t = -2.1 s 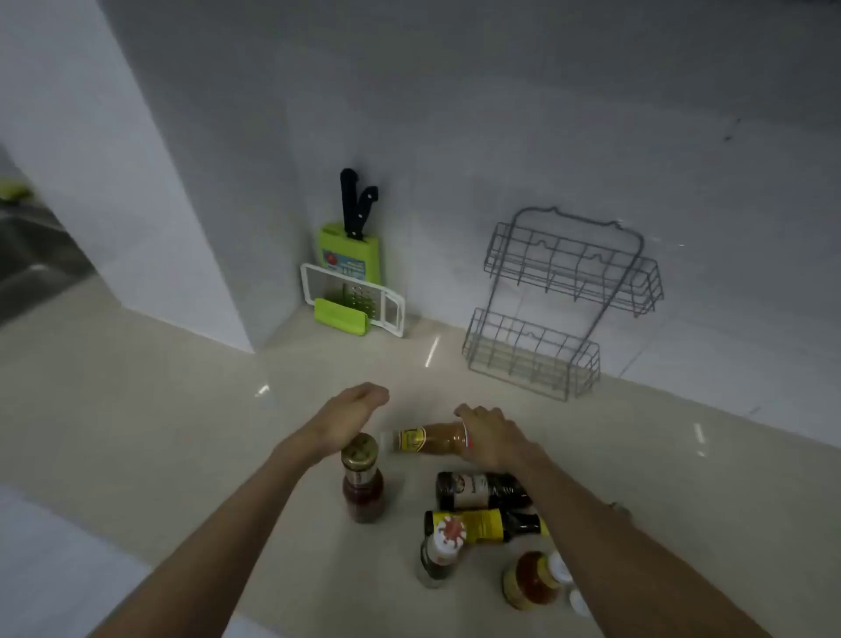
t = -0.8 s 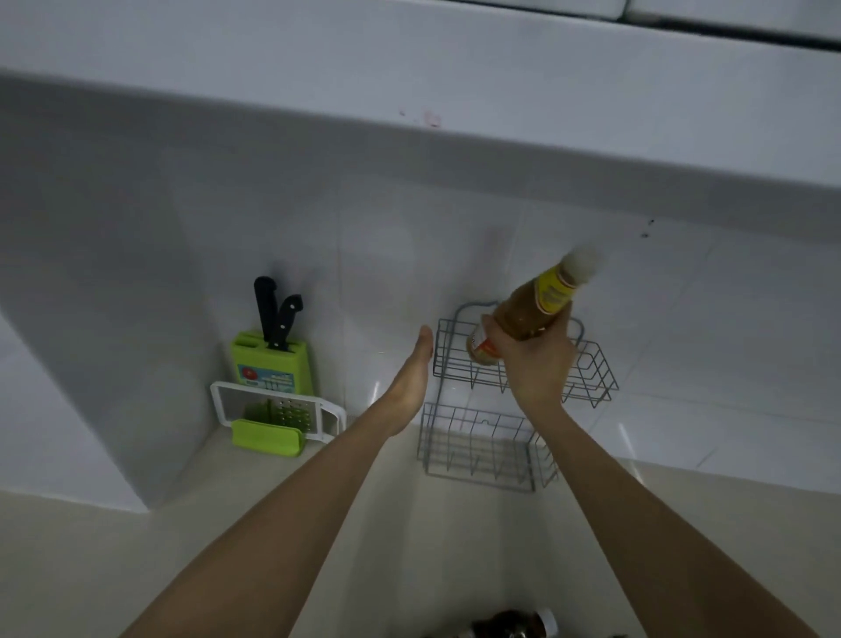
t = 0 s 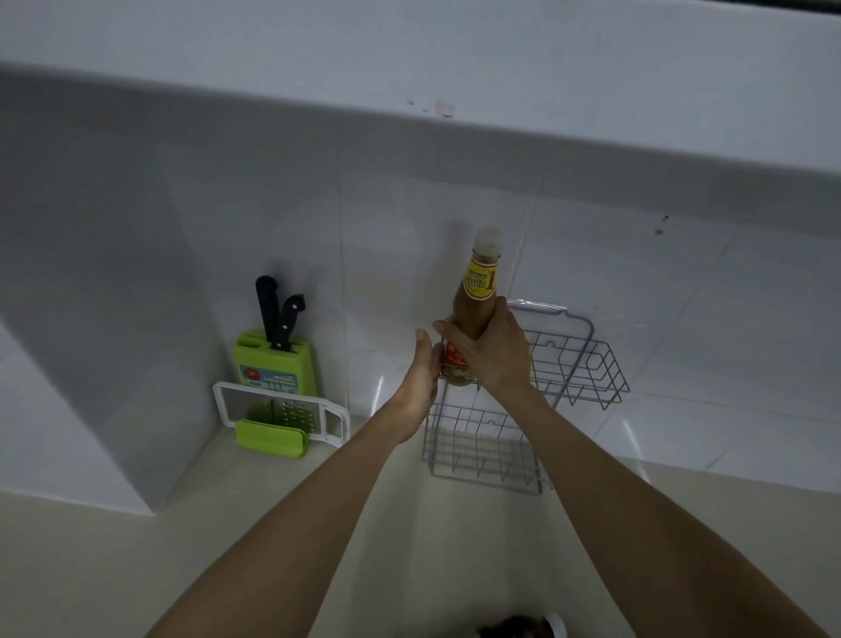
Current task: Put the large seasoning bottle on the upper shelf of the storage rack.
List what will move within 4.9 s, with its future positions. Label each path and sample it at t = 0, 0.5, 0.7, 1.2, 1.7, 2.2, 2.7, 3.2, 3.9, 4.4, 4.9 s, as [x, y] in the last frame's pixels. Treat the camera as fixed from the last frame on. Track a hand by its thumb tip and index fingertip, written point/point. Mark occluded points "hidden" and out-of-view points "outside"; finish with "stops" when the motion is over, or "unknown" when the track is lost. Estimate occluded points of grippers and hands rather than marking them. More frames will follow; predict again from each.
dark sauce bottle with white cap: [519, 629] [519, 629] [519, 629] [477, 637] [475, 627] [556, 380] [518, 333] [510, 334] stops
Maggi bottle with yellow cap and label: outside outside outside outside outside outside outside outside outside outside [561, 509]
left hand: [421, 332]/[444, 342] [430, 387]/[424, 390] [455, 480]/[438, 470] [439, 546]/[420, 532] [433, 527]/[413, 516] [448, 369]/[431, 362] [446, 317]/[463, 316] [448, 320]/[468, 321] [465, 513]/[445, 488] [447, 597]/[437, 569] [453, 505]/[444, 476]
right hand: [436, 322]/[479, 311] [495, 399]/[500, 383] [504, 596]/[499, 562] [520, 592]/[487, 567] [477, 572]/[492, 573] [572, 330]/[594, 323] [501, 299]/[536, 283] [500, 316]/[514, 295] [515, 613]/[501, 578] outside [582, 455]/[588, 442]

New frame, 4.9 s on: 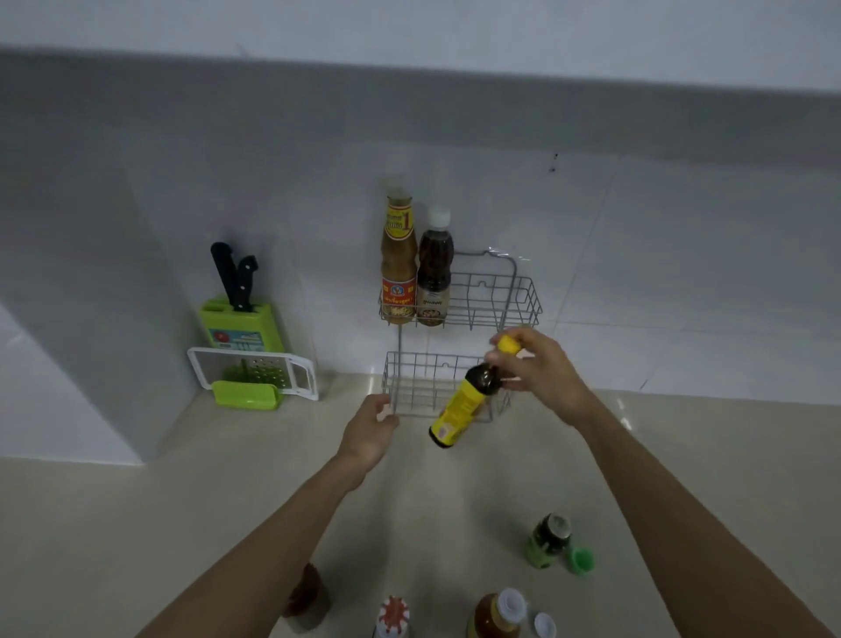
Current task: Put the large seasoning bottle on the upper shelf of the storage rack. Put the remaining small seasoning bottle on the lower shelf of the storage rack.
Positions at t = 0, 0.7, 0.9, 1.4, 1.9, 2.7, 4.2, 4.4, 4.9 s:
Maggi bottle with yellow cap and label: [469, 397] [473, 266] [465, 273] stops
red sauce bottle with gold cap: [306, 599] [306, 599] [306, 599] [306, 599] [306, 599] [306, 599] [278, 614] [280, 610] [288, 559]
left hand: [394, 414]/[389, 395] [426, 296]/[393, 263] [423, 300]/[394, 266] [422, 307]/[391, 265] [421, 307]/[391, 265] [416, 316]/[391, 266] [300, 620]/[301, 559] [320, 578]/[311, 551] [342, 513]/[340, 503]
right hand: [488, 356]/[494, 346] [463, 218]/[492, 219] [453, 231]/[478, 243] [450, 292]/[472, 264] [449, 302]/[470, 267] [441, 303]/[469, 277] [251, 588]/[269, 538] [271, 581]/[269, 541] [289, 488]/[290, 445]

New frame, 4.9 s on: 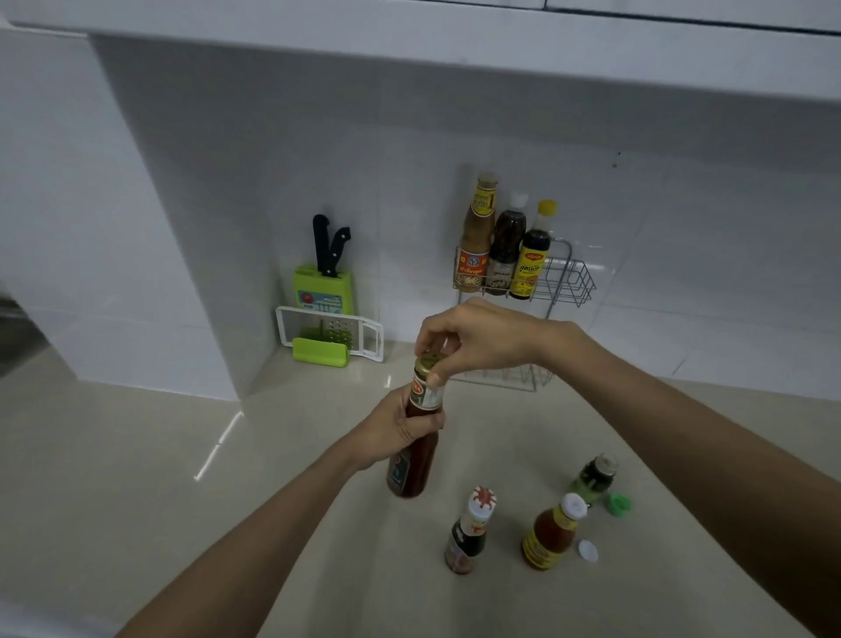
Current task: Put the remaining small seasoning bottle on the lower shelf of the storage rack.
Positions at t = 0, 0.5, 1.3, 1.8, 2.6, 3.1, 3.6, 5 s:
red sauce bottle with gold cap: [417, 437] [426, 427] [436, 424] [435, 418] [437, 388] [465, 360] [477, 315] [458, 331]
left hand: [444, 420]/[442, 413] [453, 416]/[450, 407] [461, 416]/[458, 409] [459, 413]/[453, 392] [465, 409]/[444, 363] [476, 396]/[464, 363] [435, 362]/[433, 332] [448, 364]/[453, 337]
right hand: [425, 380]/[420, 355] [452, 374]/[421, 353] [439, 366]/[452, 352] [424, 353]/[447, 357] [426, 327]/[445, 329] [456, 348]/[466, 334] [465, 332]/[472, 305] [453, 317]/[464, 317]

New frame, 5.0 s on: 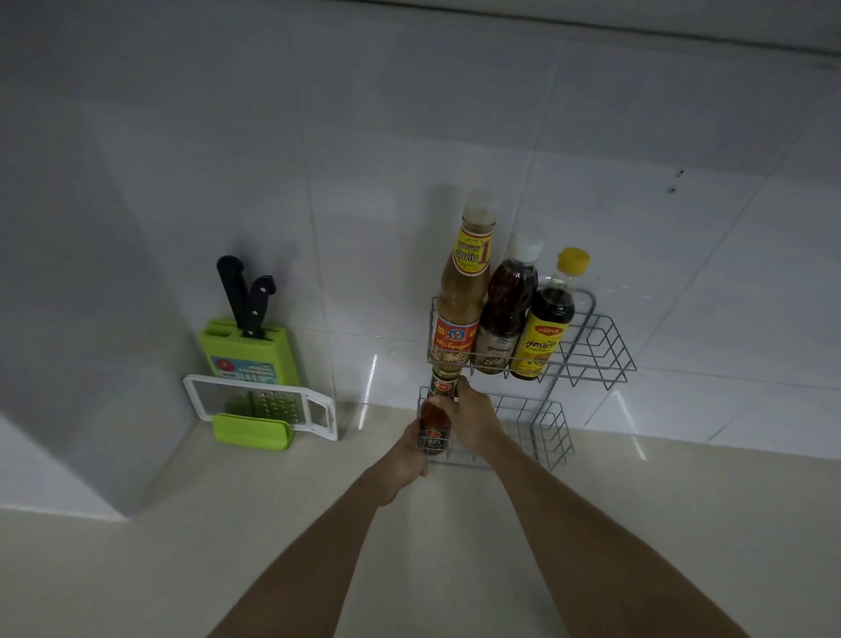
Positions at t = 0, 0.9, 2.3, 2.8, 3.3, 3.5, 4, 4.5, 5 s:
small dark bottle with red-and-white cap: outside outside outside outside outside outside outside [494, 524] [496, 420]
left hand: [423, 471]/[430, 420] [411, 622]/[438, 562] outside outside outside outside outside [500, 628]/[477, 529] [449, 458]/[430, 391]
right hand: [430, 396]/[445, 390] [487, 564]/[472, 543] outside outside outside outside/[496, 606] [493, 601]/outside [493, 530]/[516, 497] [496, 425]/[510, 405]

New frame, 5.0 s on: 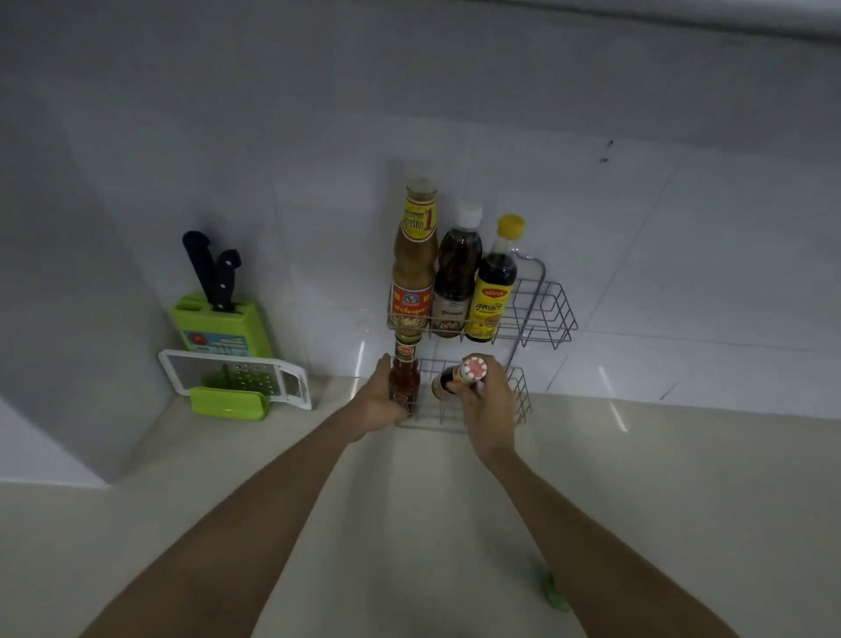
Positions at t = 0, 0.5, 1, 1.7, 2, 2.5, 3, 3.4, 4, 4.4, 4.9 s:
small dark bottle with red-and-white cap: [455, 380] [434, 381] stops
orange chili sauce bottle with yellow label: outside outside outside outside outside outside outside outside [528, 630] outside [518, 608]
white bottle cap: outside outside outside outside outside outside outside outside [579, 564] [583, 571] hidden
left hand: [410, 415]/[393, 356] [408, 421]/[398, 360] [404, 424]/[399, 359] [436, 593]/[465, 528] outside outside outside outside outside/[569, 600] outside/[577, 629] outside/[537, 605]
right hand: [452, 383]/[464, 364] [425, 365]/[441, 354] [429, 374]/[443, 366] [527, 520]/[513, 495] outside/[571, 619] outside outside outside [599, 577]/[565, 537] [598, 578]/[570, 554] [554, 524]/[580, 538]

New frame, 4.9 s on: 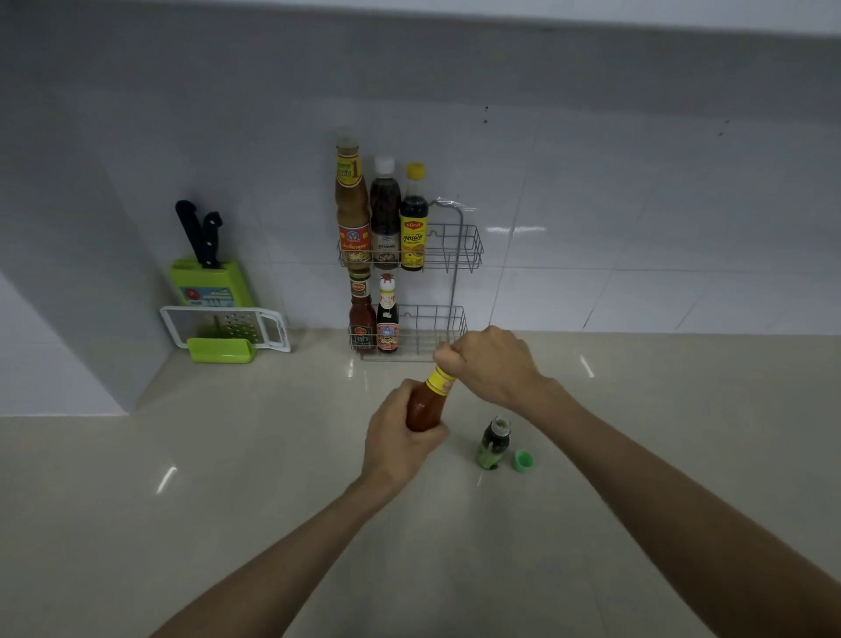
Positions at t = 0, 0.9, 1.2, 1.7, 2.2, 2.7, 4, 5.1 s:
orange chili sauce bottle with yellow label: [423, 412] [418, 425] [406, 400] [428, 308] [408, 305] [407, 313] [421, 314] [421, 314]
small dark bottle with green label: [493, 443] [493, 443] [493, 443] [493, 443] [493, 443] [493, 443] [495, 443] [468, 416]
white bottle cap: hidden hidden [429, 347] [454, 280] [419, 287] [411, 282] [419, 283] [419, 283]
green bottle cap: [522, 460] [522, 460] [522, 460] [522, 460] [522, 460] [522, 460] [523, 460] [487, 387]
left hand: [444, 427]/[432, 403] [441, 438]/[430, 414] [432, 413]/[411, 387] [387, 362]/[374, 320] [398, 360]/[376, 319] [395, 363]/[378, 324] [500, 455]/[486, 411] [488, 421]/[485, 395]
right hand: [442, 353]/[458, 359] [446, 361]/[446, 355] [405, 357]/[425, 368] [441, 291]/[454, 296] [412, 300]/[421, 299] [404, 294]/[417, 287] [536, 457]/[528, 434] [496, 391]/[484, 376]

